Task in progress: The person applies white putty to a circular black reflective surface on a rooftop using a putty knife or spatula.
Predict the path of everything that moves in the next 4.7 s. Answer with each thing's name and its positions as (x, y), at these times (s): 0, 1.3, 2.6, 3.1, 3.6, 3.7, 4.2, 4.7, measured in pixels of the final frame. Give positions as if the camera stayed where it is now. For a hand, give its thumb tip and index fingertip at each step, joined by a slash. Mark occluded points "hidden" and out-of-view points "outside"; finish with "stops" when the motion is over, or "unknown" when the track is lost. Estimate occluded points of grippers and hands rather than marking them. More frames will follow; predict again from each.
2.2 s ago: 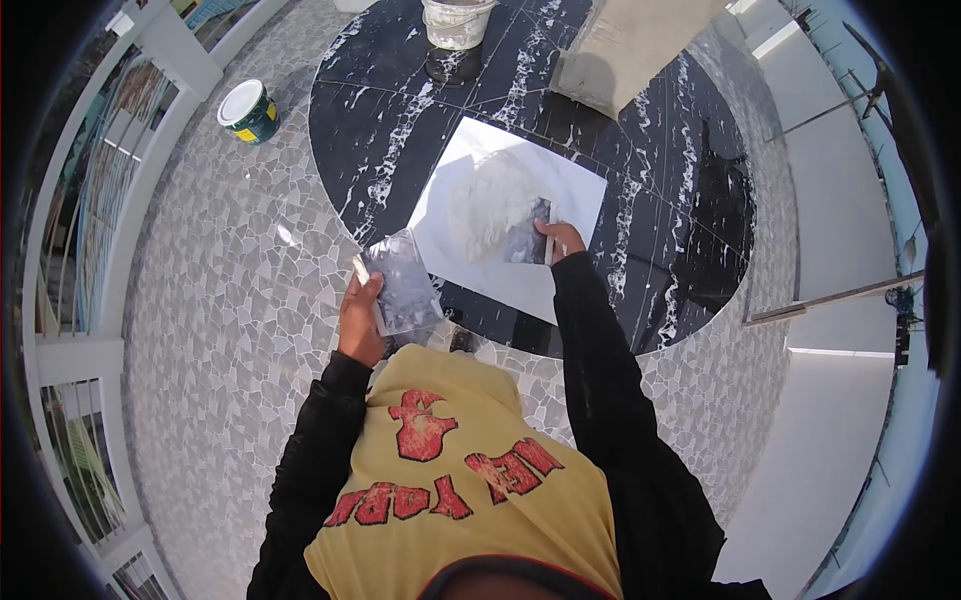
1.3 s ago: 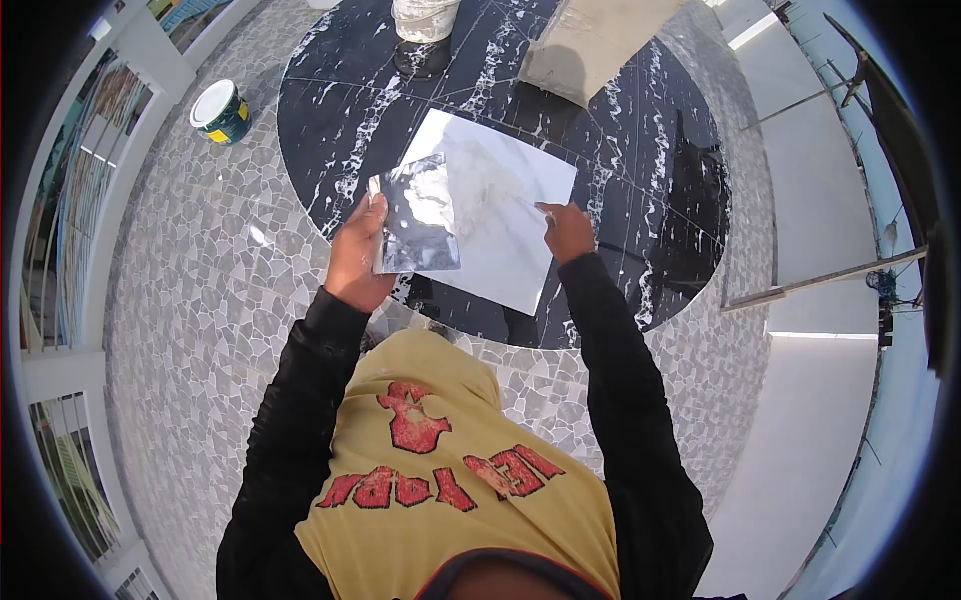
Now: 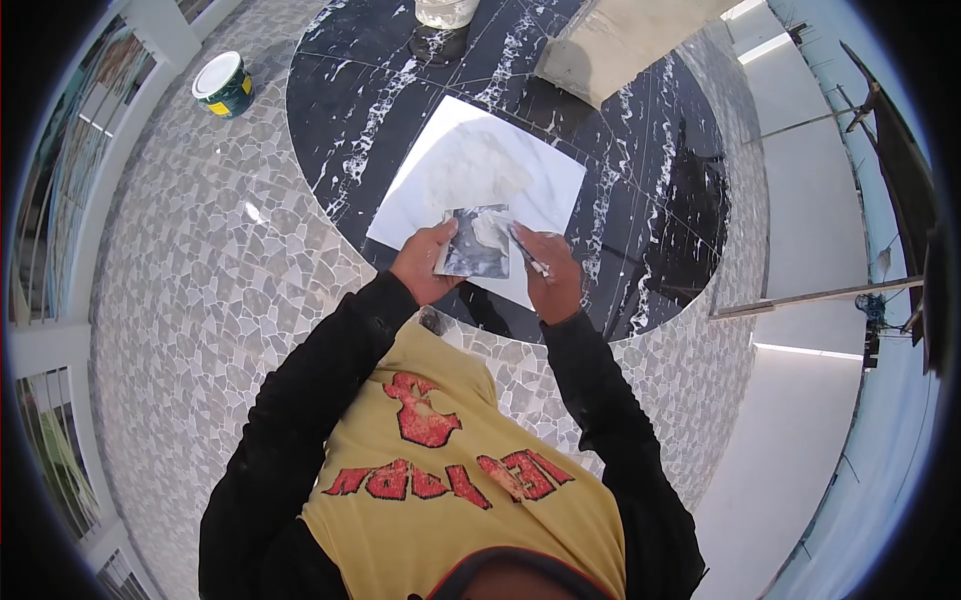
wide metal putty scraper: (475, 242) (312, 289) (433, 209) (345, 248) (341, 264) (345, 263) (425, 241) (465, 259)
metal putty scraper: (526, 250) (527, 192) (568, 207) (528, 255) (487, 257) (482, 254) (528, 199) (534, 240)
left hand: (446, 219)/(466, 220) (276, 281)/(297, 265) (400, 189)/(426, 188) (315, 237)/(341, 230) (305, 252)/(328, 240) (308, 252)/(330, 240) (393, 214)/(426, 214) (426, 224)/(468, 217)
right hand: (535, 262)/(518, 229) (535, 204)/(532, 192) (569, 219)/(558, 203) (527, 249)/(530, 241) (492, 246)/(499, 252) (487, 243)/(492, 248) (530, 208)/(528, 194) (528, 272)/(519, 247)

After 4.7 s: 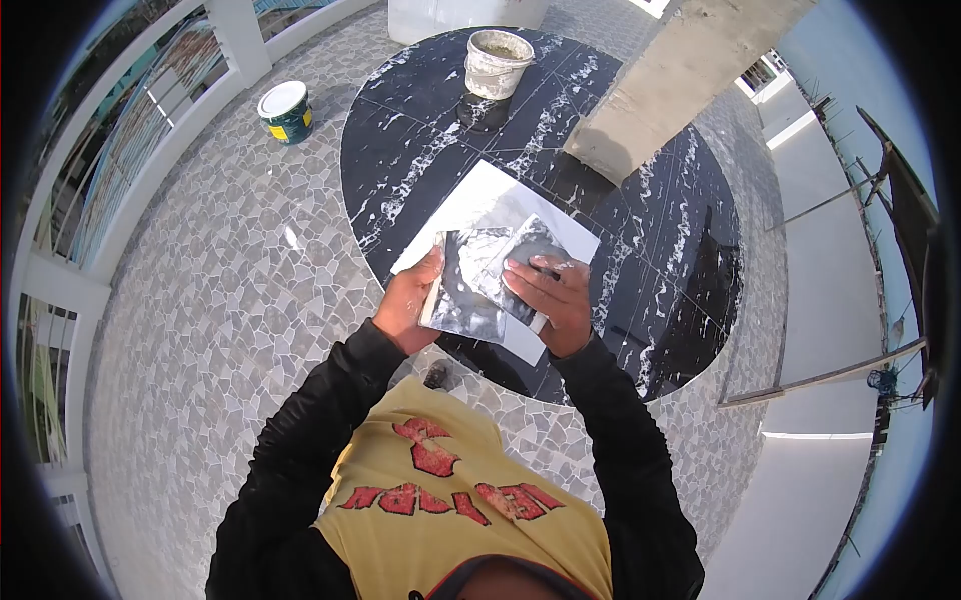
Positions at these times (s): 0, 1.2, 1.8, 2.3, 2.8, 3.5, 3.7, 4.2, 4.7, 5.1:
wide metal putty scraper: (466, 283) hidden hidden hidden (770, 425) (807, 389) (820, 382) (811, 306) (811, 280) (824, 261)
metal putty scraper: (524, 271) outside outside outside (835, 466) (801, 400) (815, 389) (833, 320) (828, 279) (838, 252)
left hand: (437, 246)/(474, 250) outside/(344, 593) outside outside (780, 410)/(780, 410) (807, 395)/(804, 383) (814, 392)/(824, 382) (811, 299)/(811, 301) (811, 269)/(809, 272) (824, 254)/(821, 255)
right hand: (517, 301)/(509, 275) outside outside (740, 596)/(740, 592) (829, 480)/(826, 482) (795, 411)/(803, 402) (808, 394)/(821, 383) (836, 320)/(831, 315) (827, 287)/(829, 278) (839, 258)/(838, 252)

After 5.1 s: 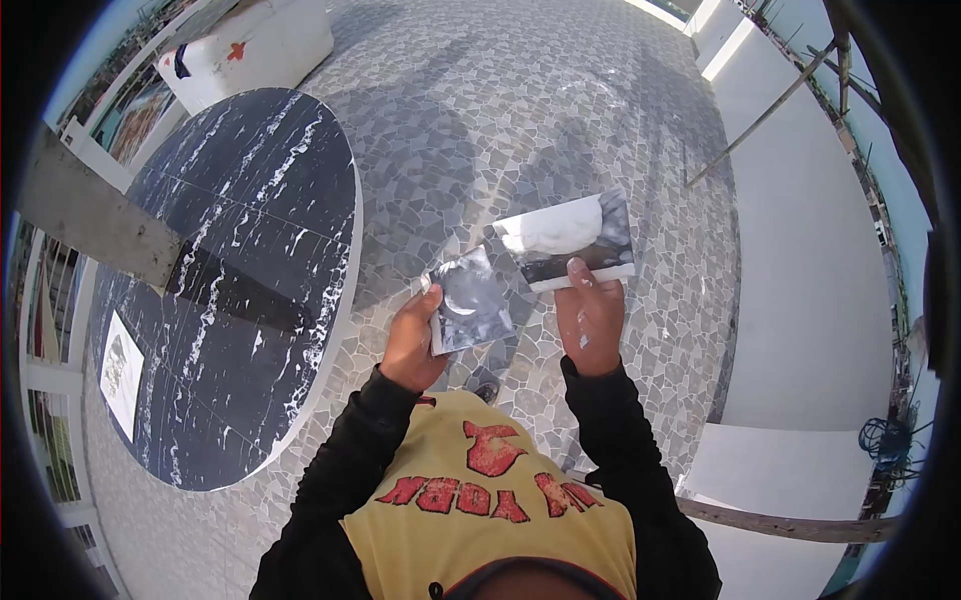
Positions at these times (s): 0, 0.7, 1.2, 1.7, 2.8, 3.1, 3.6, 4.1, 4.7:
wide metal putty scraper: (468, 301) (516, 114) (494, 56) (551, 35) (555, 49) (552, 39) (492, 28) (414, 14) (405, 11)
metal putty scraper: (568, 240) (598, 109) (587, 79) (577, 45) (589, 36) (568, 42) (510, 27) (453, 14) outside
left hand: (437, 284)/(462, 280) (482, 102)/(507, 100) (465, 54)/(478, 52) (551, 40)/(540, 33) (542, 44)/(545, 42) (535, 33)/(537, 32) (473, 25)/(478, 25) (394, 13)/(400, 13) (387, 6)/(394, 11)
right hand: (573, 265)/(570, 242) (589, 133)/(586, 116) (588, 91)/(586, 81) (591, 46)/(580, 45) (590, 37)/(577, 23) (577, 48)/(562, 31) (514, 35)/(497, 14) (462, 23)/(452, 16) outside

